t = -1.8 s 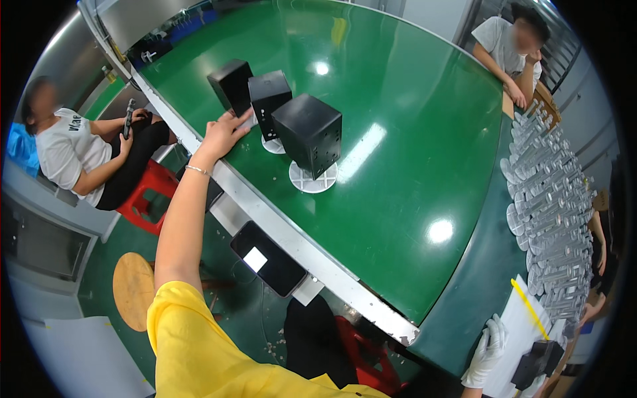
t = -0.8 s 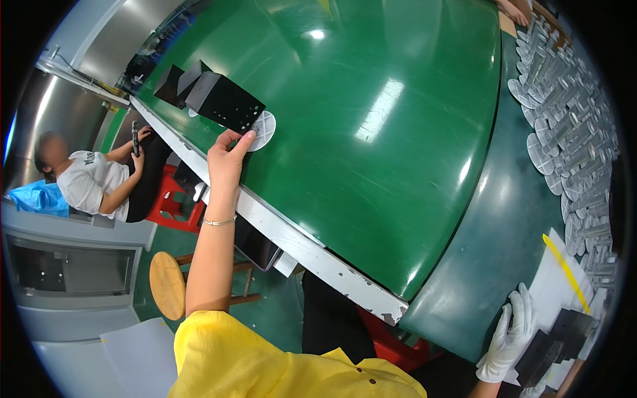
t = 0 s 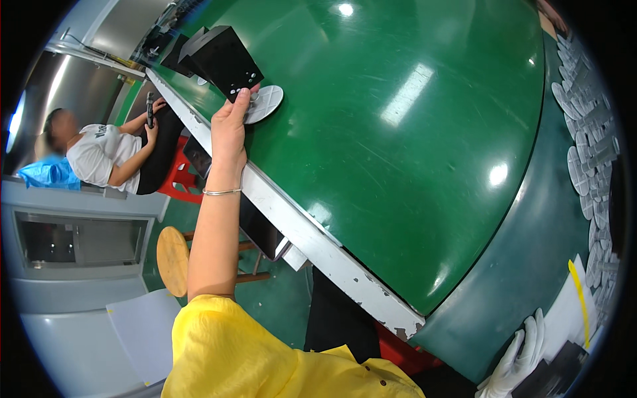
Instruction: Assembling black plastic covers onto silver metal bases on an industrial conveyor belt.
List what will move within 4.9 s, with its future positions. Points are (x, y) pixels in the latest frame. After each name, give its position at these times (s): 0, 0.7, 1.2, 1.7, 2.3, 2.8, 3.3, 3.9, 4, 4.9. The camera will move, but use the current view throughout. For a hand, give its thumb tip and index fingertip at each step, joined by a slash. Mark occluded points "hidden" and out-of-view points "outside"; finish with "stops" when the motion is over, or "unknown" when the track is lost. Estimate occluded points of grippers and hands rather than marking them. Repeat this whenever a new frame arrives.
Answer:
black plastic cover: (227, 63) (221, 67) (236, 66) (203, 61) stops
silver metal stand: (262, 104) (269, 105) (272, 92) (226, 87) stops
black plastic cover: (538, 383) (538, 383) (538, 383) (538, 383) outside hidden hidden outside outside outside
silver metal stand: hidden hidden hidden (594, 199) (566, 201) (490, 360) (481, 347) outside outside outside
left hand: (245, 90)/(258, 90) (260, 99)/(262, 85) (277, 110)/(273, 89) (511, 283)/(533, 267) (537, 226)/(543, 196) (452, 341)/(474, 321) (476, 311)/(494, 292) (355, 386)/(372, 390) outside outside
right hand: (525, 333)/(532, 318) (524, 326)/(532, 315) (520, 334)/(528, 323) (509, 336)/(523, 330) (533, 368)/(544, 364) unknown

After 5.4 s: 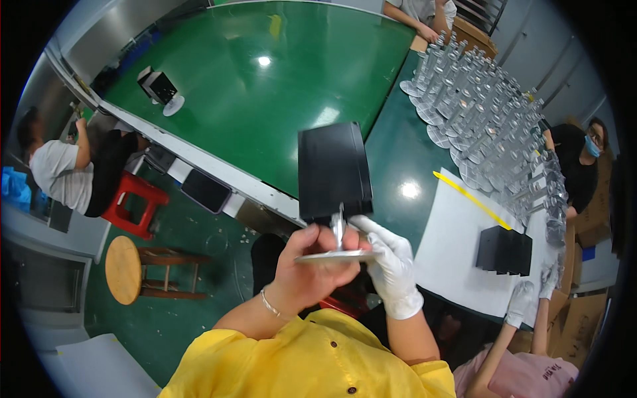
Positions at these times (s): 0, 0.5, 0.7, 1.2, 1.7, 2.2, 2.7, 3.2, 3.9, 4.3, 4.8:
black plastic cover: (334, 171) (207, 92) (175, 103) (188, 86) stops
silver metal stand: (338, 255) (212, 119) (196, 118) (204, 109) stops
black plastic cover: (490, 249) (490, 249) (490, 249) (501, 239) (487, 256) (441, 192) (387, 172) (224, 98) (218, 93) stops
silver metal stand: hidden hidden hidden (444, 136) (416, 156) (395, 218) (382, 209) (245, 123) (235, 117) stops
black plastic cover: (510, 252) (510, 252) (510, 252) (510, 252) (510, 252) (510, 252) (510, 252) (505, 232) (489, 226) (512, 208) (433, 200)
silver metal stand: hidden hidden hidden hidden hidden hidden hidden (445, 132) (431, 150) (407, 219) (386, 218)
left hand: (306, 220)/(324, 241) (226, 125)/(220, 118) (191, 119)/(188, 112) (409, 175)/(421, 160) (405, 183)/(407, 161) (375, 248)/(379, 221) (365, 212)/(369, 197) (261, 142)/(255, 124) (403, 175)/(406, 154) (370, 251)/(379, 225) (382, 233)/(382, 216)
right hand: (373, 233)/(358, 220) (434, 242)/(434, 234) (423, 234)/(423, 226) (490, 230)/(503, 222) (477, 257)/(500, 243) (427, 202)/(445, 176) (473, 205)/(484, 193) (498, 234)/(507, 230) (467, 229)/(485, 212) (466, 203)/(497, 178) (394, 213)/(412, 181)

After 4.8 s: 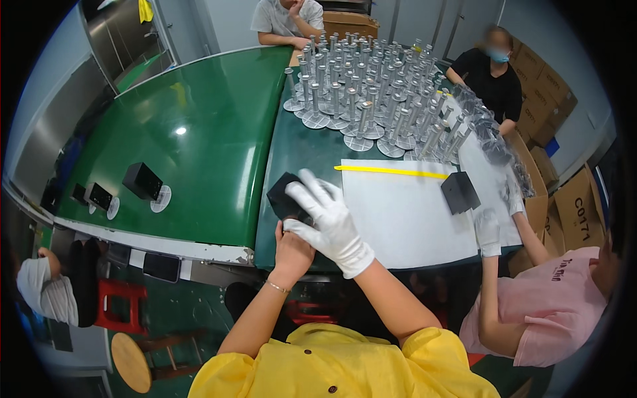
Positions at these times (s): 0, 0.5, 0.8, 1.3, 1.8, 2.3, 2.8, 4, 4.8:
black plastic cover: (291, 197) (267, 193) (282, 201) (270, 236) (161, 161) (125, 187) stops
silver metal stand: (292, 227) (312, 220) (301, 299) (270, 335) (183, 185) (146, 203) stops
black plastic cover: (460, 192) (460, 192) (460, 192) (460, 192) (460, 192) (460, 192) (417, 207) (322, 197) (348, 195)
silver metal stand: hidden hidden hidden hidden hidden (328, 118) (308, 125) (312, 224) (298, 210)
left hand: (315, 240)/(309, 226) (312, 249)/(308, 211) (250, 316)/(292, 275) (209, 328)/(257, 318) (201, 190)/(193, 187) (225, 200)/(215, 189) (316, 153)/(305, 134) (328, 235)/(317, 233) (322, 234)/(318, 226)
right hand: (298, 220)/(298, 188) (362, 210)/(363, 203) (361, 211)/(362, 204) (362, 210)/(362, 204) (368, 215)/(369, 208) (437, 188)/(443, 177) (414, 204)/(433, 193) (372, 190)/(369, 182) (367, 200)/(367, 195)

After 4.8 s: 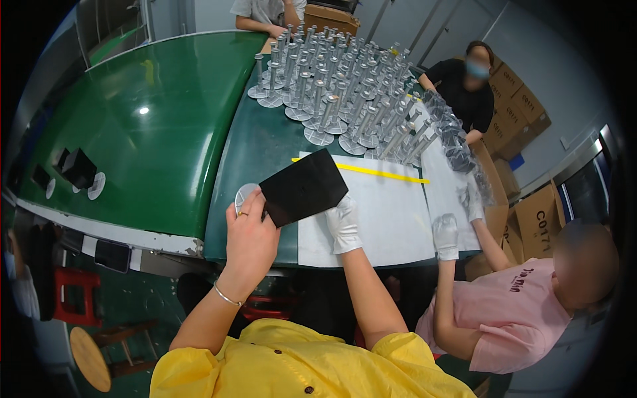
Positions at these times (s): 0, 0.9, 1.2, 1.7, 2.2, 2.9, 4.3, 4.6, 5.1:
black plastic cover: (304, 187) (122, 143) (100, 163) (57, 170) stops
silver metal stand: (249, 200) (135, 171) (112, 185) (66, 185) stops
left hand: (273, 227)/(269, 218) (154, 178)/(148, 170) (123, 186)/(117, 177) (138, 184)/(132, 185) (290, 147)/(287, 136) (283, 112)/(282, 100) (271, 168)/(263, 150) (269, 171)/(262, 153) (268, 172)/(261, 154)

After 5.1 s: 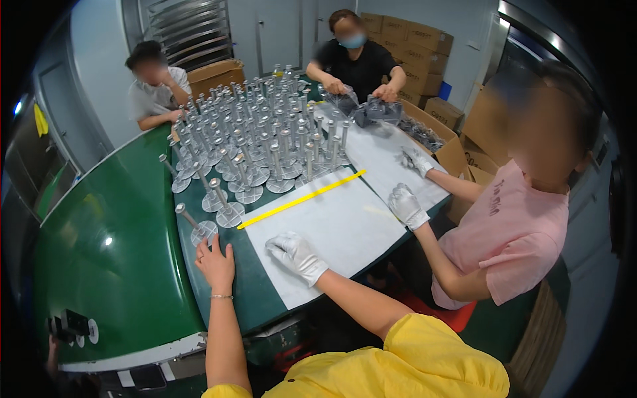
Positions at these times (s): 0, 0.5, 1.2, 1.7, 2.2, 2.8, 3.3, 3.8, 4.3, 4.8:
left hand: (228, 248)/(214, 236) (214, 242)/(209, 239) (155, 389)/(180, 386) outside/(227, 386) (333, 322)/(320, 302) (360, 317)/(365, 307) (231, 246)/(235, 244) (220, 255)/(226, 258) (216, 255)/(221, 256) (215, 254)/(219, 255)
right hand: (270, 248)/(270, 246) (278, 245)/(276, 243) (285, 238)/(283, 236) (281, 240)/(278, 238) (283, 240)/(280, 239) (285, 238)/(283, 236) (282, 237)/(281, 236) (270, 248)/(269, 245) stops

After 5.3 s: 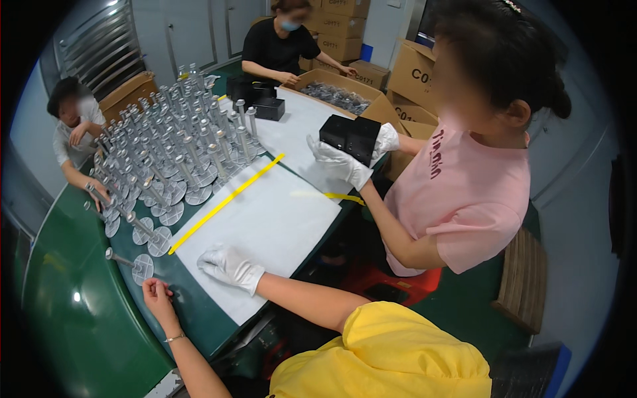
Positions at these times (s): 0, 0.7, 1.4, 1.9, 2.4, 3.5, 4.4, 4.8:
silver metal stand: (142, 269) (144, 271) (168, 299) stops
left hand: (156, 281)/(157, 282) (175, 272)/(159, 263) (183, 311)/(180, 313) (181, 315)/(172, 304) stops
right hand: (201, 268)/(201, 266) (205, 265)/(204, 262) (206, 265)/(205, 262) (205, 267)/(203, 263) (204, 267)/(203, 264) (205, 270)/(204, 266) (259, 240)/(254, 230) (291, 174)/(298, 152)

